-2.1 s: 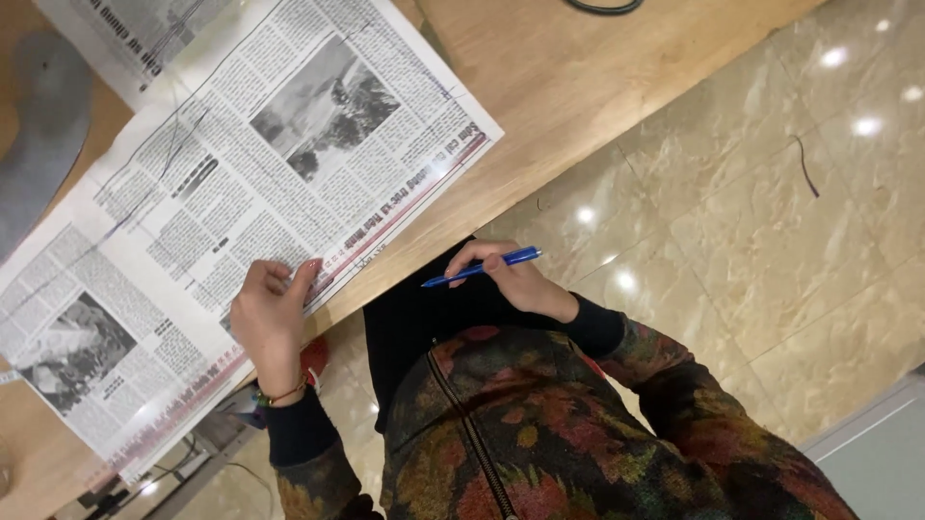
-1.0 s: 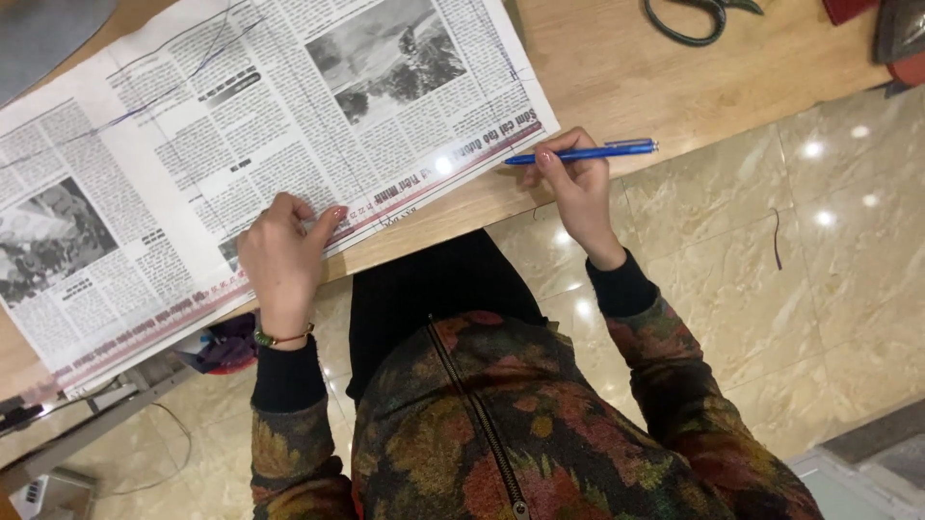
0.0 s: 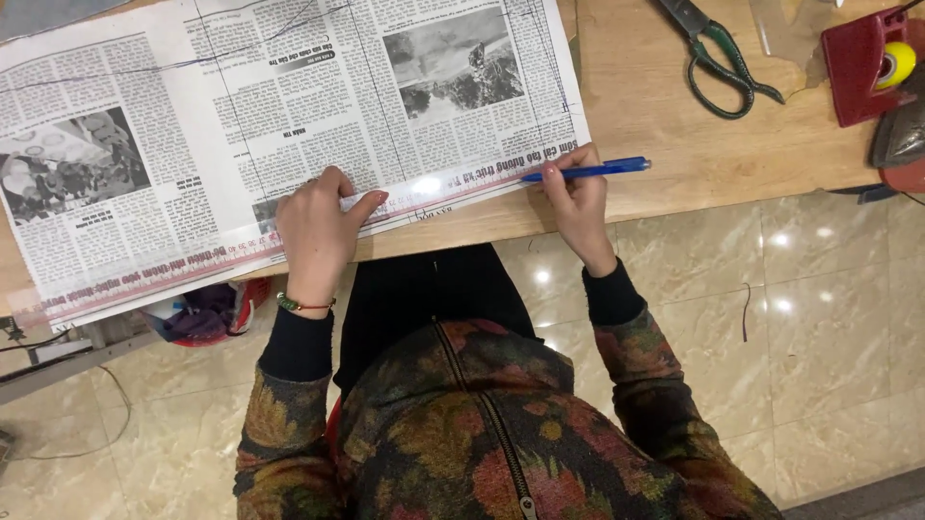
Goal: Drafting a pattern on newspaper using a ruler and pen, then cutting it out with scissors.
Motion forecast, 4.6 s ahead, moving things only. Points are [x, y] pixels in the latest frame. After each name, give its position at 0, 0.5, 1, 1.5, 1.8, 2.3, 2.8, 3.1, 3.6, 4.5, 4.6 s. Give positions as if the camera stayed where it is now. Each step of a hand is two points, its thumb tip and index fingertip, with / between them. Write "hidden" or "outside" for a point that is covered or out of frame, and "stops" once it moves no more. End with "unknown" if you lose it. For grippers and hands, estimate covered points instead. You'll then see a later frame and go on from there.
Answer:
blue ballpoint pen: [585, 170] [583, 169] [585, 168] [581, 169] [581, 167] [624, 171] [541, 199] stops
clear ruler with red markings: [306, 231] [305, 232] [308, 232] [310, 231] [310, 231] [389, 233] [336, 193] [410, 241] stops
newspaper pattern sheet: [289, 98] [289, 98] [289, 98] [289, 98] [289, 98] [293, 94] [253, 54] stops
left hand: [382, 199]/[350, 202] [383, 200]/[350, 203] [384, 199]/[350, 203] [382, 199]/[349, 202] [381, 199]/[349, 202] [419, 215]/[397, 225] [346, 178]/[343, 184] [410, 223]/[424, 188] [417, 227]/[430, 195] stops
right hand: [551, 161]/[562, 165] [549, 159]/[557, 168] [554, 158]/[561, 167] [548, 160]/[557, 168] [549, 158]/[557, 168] [606, 151]/[604, 144] [515, 191]/[514, 184] [520, 190]/[517, 181] stops

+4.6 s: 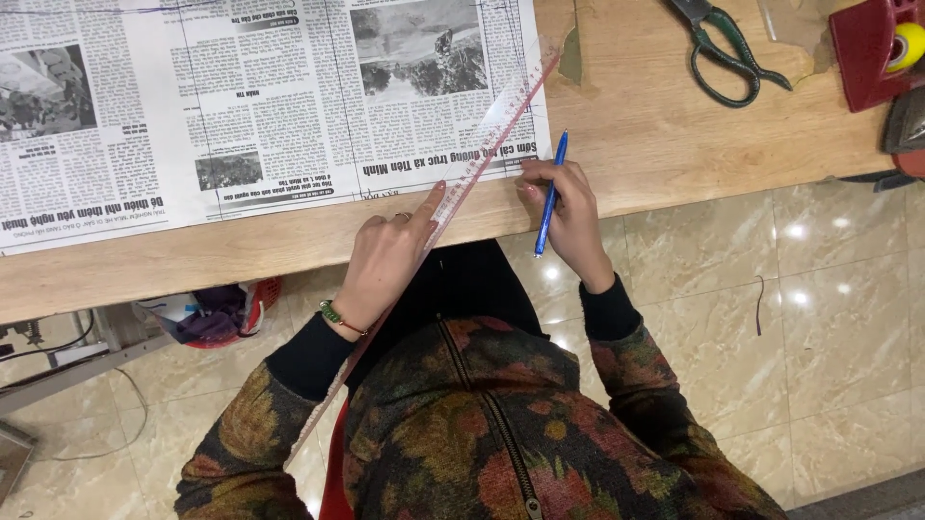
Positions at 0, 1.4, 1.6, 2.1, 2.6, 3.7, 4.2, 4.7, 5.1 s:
blue ballpoint pen: [551, 194] [576, 121] [549, 153] [536, 146] [582, 133] [540, 157] [538, 156] [548, 145] [569, 133]
clear ruler with red markings: [422, 243] [423, 240] [424, 242] [425, 242] [375, 221] [326, 184] stops
left hand: [429, 227]/[440, 191] [416, 221]/[437, 182] [431, 225]/[439, 189] [430, 226]/[437, 191] [417, 199]/[426, 163] [457, 206]/[460, 191] stops
right hand: [526, 183]/[523, 176] [552, 105]/[559, 119] [523, 139]/[525, 148] [509, 144]/[513, 153] [546, 123]/[553, 125] [507, 156]/[516, 158] [501, 157]/[512, 158] [513, 138]/[521, 143] [543, 117]/[545, 126]

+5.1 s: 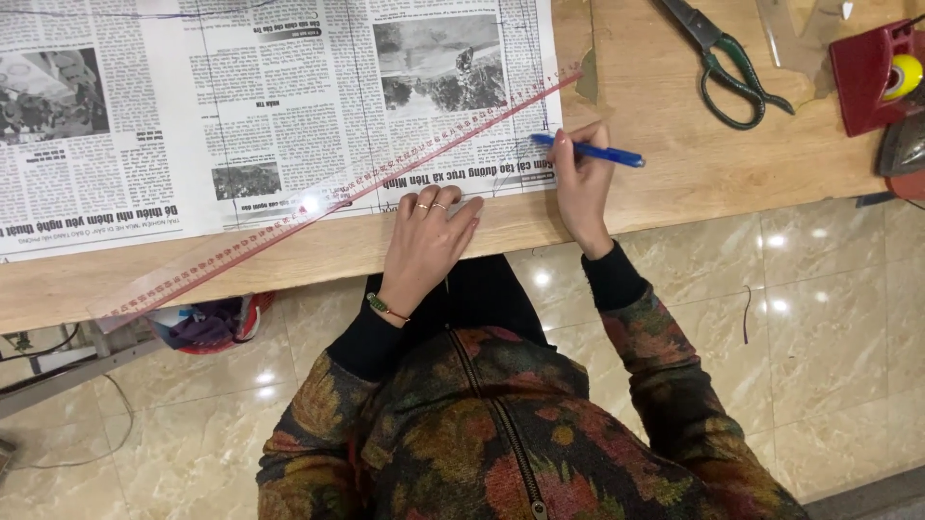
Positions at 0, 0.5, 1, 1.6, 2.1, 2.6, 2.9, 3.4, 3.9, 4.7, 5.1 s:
blue ballpoint pen: [587, 149] [576, 152] [594, 146] [555, 171] [555, 169] [562, 161] [567, 153] [575, 150] [593, 145] [594, 145] [608, 142]
right hand: [561, 133]/[563, 142] [545, 137]/[550, 147] [571, 124]/[572, 137] [521, 170]/[532, 172] [519, 170]/[530, 173] [527, 155]/[535, 158] [535, 144]/[541, 151] [544, 139]/[550, 145] [568, 124]/[569, 136] [570, 124]/[570, 137] [590, 120]/[586, 133]

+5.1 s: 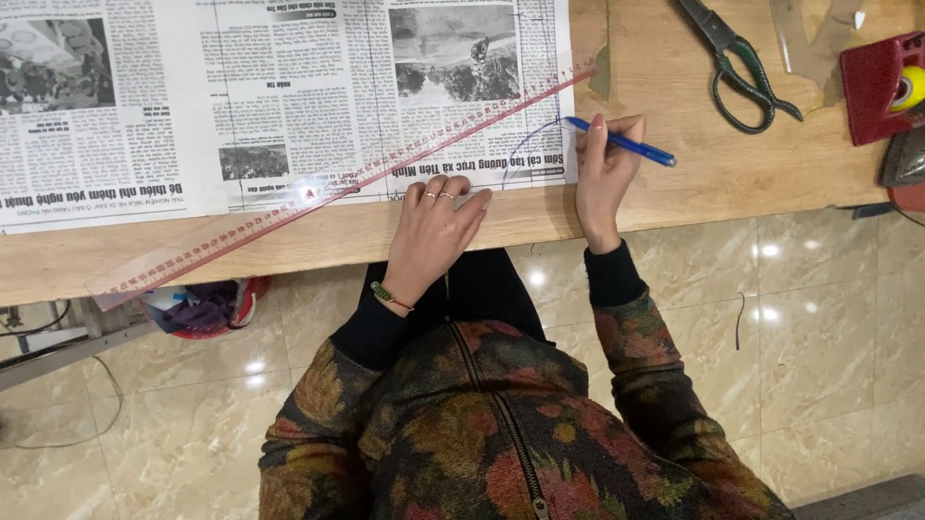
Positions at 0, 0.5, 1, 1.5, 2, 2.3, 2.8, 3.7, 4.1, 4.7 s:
blue ballpoint pen: [620, 140] [566, 164] [566, 162] [568, 158] [593, 146] [522, 127] [505, 100] [508, 108] stops
right hand: [603, 117]/[598, 130] [531, 162]/[543, 167] [528, 159]/[539, 166] [531, 151]/[540, 158] [584, 125]/[564, 117] [493, 155]/[494, 119] [482, 138]/[482, 96] [480, 137]/[487, 107] stops

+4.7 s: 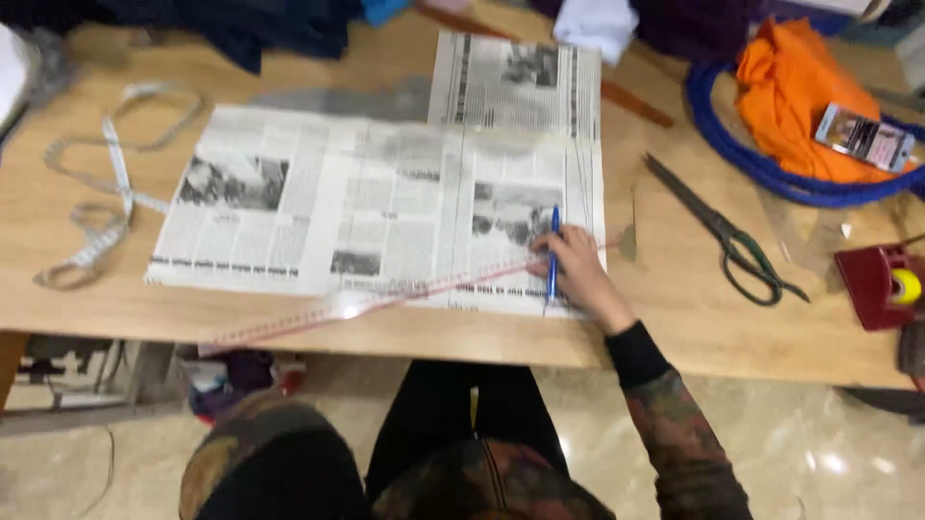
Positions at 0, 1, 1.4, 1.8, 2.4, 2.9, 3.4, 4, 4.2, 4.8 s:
blue ballpoint pen: [554, 257] [680, 273] [795, 282] [796, 266] [794, 250] stops
clear ruler with red markings: [422, 289] [521, 212] [724, 201] [724, 205] [718, 190] stops
newspaper pattern sheet: [393, 195] [393, 195] [393, 195] [393, 195] [393, 195] [393, 195] [400, 205] [398, 219] [395, 202] [394, 199]
large green-handled scissors: [721, 228] [721, 228] [721, 228] [721, 228] [721, 228] [711, 233] [703, 276] [662, 358] [657, 363] [630, 357]
right hand: [530, 271]/[535, 250] [647, 261]/[660, 256] [777, 259]/[786, 269] [791, 255]/[799, 247] [756, 264]/[767, 256] [728, 283]/[747, 256] [697, 338]/[711, 313] [702, 420]/[646, 395] [691, 428]/[643, 406] [658, 420]/[627, 398]

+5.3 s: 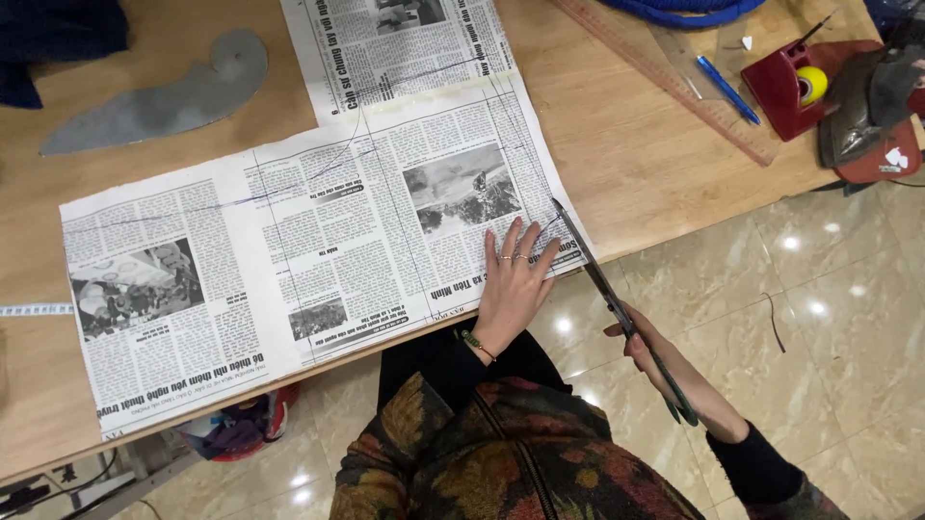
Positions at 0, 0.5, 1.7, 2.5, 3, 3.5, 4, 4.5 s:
large green-handled scissors: [620, 313] [621, 316] [621, 319] [616, 306] [607, 293] [596, 274] [595, 272] [580, 247]
right hand: [632, 332]/[613, 300] [639, 336]/[617, 307] [626, 341]/[613, 305] [622, 320]/[608, 301] [613, 305]/[597, 291] [603, 283]/[583, 279] [600, 279]/[582, 287] [591, 251]/[573, 277]

